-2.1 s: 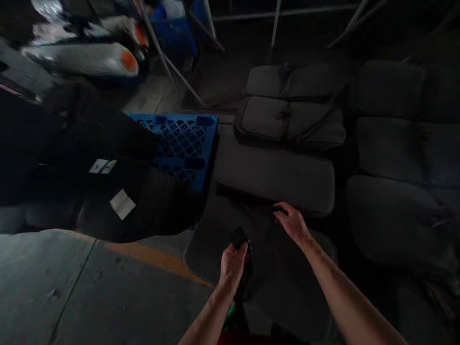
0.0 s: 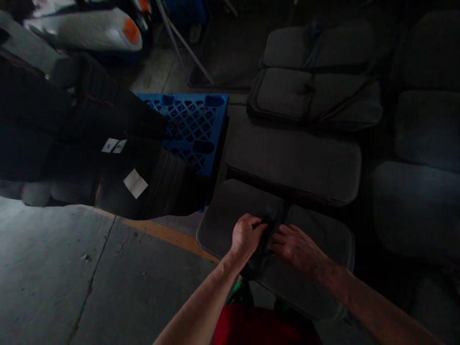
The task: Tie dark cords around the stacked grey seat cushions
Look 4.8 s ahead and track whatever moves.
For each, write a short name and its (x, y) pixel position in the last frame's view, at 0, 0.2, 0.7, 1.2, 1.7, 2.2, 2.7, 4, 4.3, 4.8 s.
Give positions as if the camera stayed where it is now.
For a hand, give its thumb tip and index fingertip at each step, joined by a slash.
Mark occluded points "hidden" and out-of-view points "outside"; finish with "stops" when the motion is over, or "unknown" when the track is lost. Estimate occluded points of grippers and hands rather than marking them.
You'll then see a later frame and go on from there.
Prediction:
black fabric cord: (267, 233) (258, 229) (264, 240) (267, 239) (267, 248) (258, 249) (258, 250) (265, 236) (271, 225) (259, 240)
left hand: (262, 224)/(261, 227) (259, 218)/(257, 221) (273, 217)/(269, 221) (259, 238)/(260, 233) (275, 270)/(265, 234) (257, 237)/(262, 233) (262, 249)/(265, 242) (259, 244)/(259, 248) (264, 244)/(257, 251) (261, 237)/(258, 248)
right hand: (273, 251)/(275, 255) (274, 236)/(271, 238) (274, 241)/(271, 246) (261, 229)/(260, 238) (263, 234)/(264, 244) (262, 238)/(260, 242) (263, 244)/(257, 243) (275, 217)/(279, 221) (248, 246)/(248, 252) (262, 241)/(259, 244)

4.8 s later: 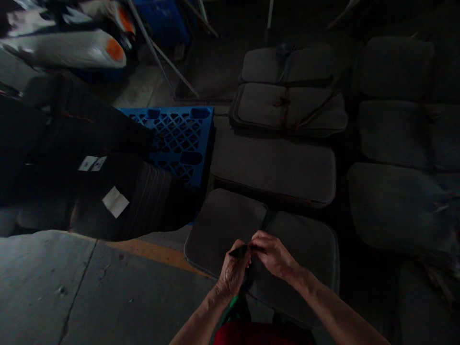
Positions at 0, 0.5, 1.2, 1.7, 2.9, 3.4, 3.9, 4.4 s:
black fabric cord: (249, 250) (248, 250) (253, 256) (255, 256) stops
left hand: (250, 247)/(249, 259) (241, 245)/(243, 247) (248, 255)/(249, 260) (261, 254)/(257, 253) (257, 251)/(254, 253) (253, 254)/(253, 254) (255, 249)/(252, 252) (257, 251)/(252, 253)
right hand: (253, 250)/(250, 254) (254, 243)/(254, 248) (257, 248)/(255, 254) (259, 250)/(256, 250) (260, 256)/(257, 255) (262, 256)/(257, 254) (263, 254)/(256, 250) (265, 252)/(257, 252)

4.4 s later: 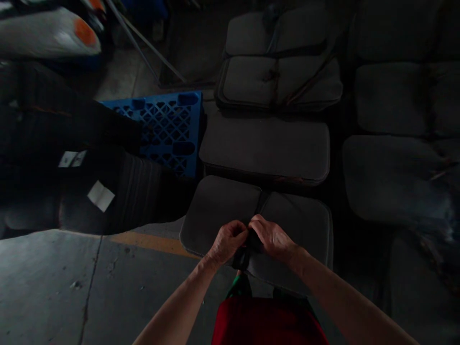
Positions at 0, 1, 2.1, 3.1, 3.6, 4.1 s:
black fabric cord: (249, 240) (250, 238) (250, 233) (256, 230) stops
left hand: (249, 233)/(245, 235) (247, 229)/(248, 226) (245, 225)/(248, 228) (252, 250)/(247, 213) stops
right hand: (257, 233)/(250, 234) (255, 227)/(250, 228) (256, 226)/(252, 227) (287, 173)/(295, 170) (268, 156)/(265, 160) (267, 157)/(267, 160)

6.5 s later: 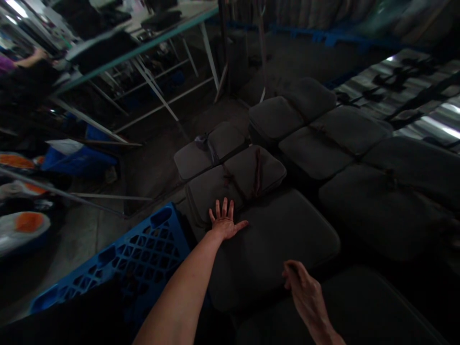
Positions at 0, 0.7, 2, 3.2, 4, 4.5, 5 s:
dark reddish-brown cord: (257, 174) (259, 175) (247, 206) (262, 259) (259, 256) (258, 254) (262, 266)
left hand: (247, 221)/(231, 201) (261, 195)/(255, 189) (244, 217)/(242, 216) (268, 275)/(271, 267) (265, 272)/(269, 265) (265, 273)/(268, 265) (264, 279)/(268, 267)
right hand: (286, 266)/(283, 266) (295, 295)/(288, 279) (303, 319)/(292, 310) (283, 267)/(280, 267) (305, 323)/(305, 315) (303, 336)/(302, 324) (278, 268)/(271, 261)

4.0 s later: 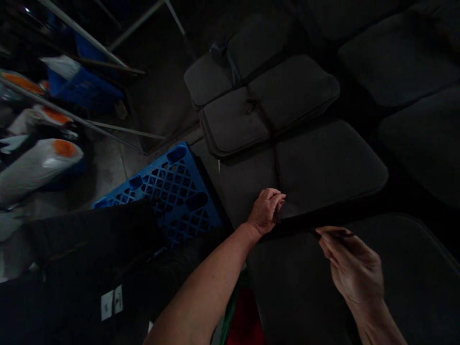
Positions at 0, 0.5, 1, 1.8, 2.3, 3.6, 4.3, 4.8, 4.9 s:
dark reddish-brown cord: (279, 187) (279, 185) (283, 194) (296, 172) (312, 175) (311, 188) (303, 196) (301, 179) (300, 178)
left hand: (283, 201)/(287, 197) (282, 202)/(286, 197) (282, 205)/(288, 196) (317, 213)/(325, 205) (320, 212)/(337, 188) (315, 181)/(304, 193) (294, 174)/(297, 178) stops
right hand: (325, 240)/(326, 234) (323, 247)/(322, 239) (301, 197)/(293, 191) (303, 199)/(294, 181) (319, 199)/(298, 186) (316, 190)/(312, 193) (311, 201)/(310, 209) (304, 183)/(306, 189) (301, 185)/(304, 186)

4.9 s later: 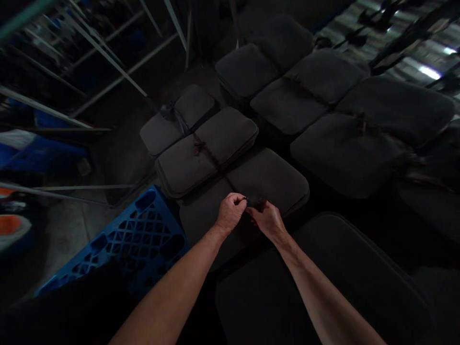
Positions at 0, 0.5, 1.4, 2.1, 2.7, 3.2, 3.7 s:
left hand: (244, 201)/(247, 203) (250, 210)/(251, 210) (241, 205)/(247, 204) (247, 208)/(251, 203) (251, 208)/(254, 208) (248, 208)/(250, 211) (237, 199)/(238, 199)
right hand: (248, 209)/(253, 210) (251, 213)/(246, 211) (251, 214)/(247, 212) (255, 210)/(249, 208) (256, 209)/(251, 210) (257, 210)/(251, 212) (267, 225)/(264, 218)

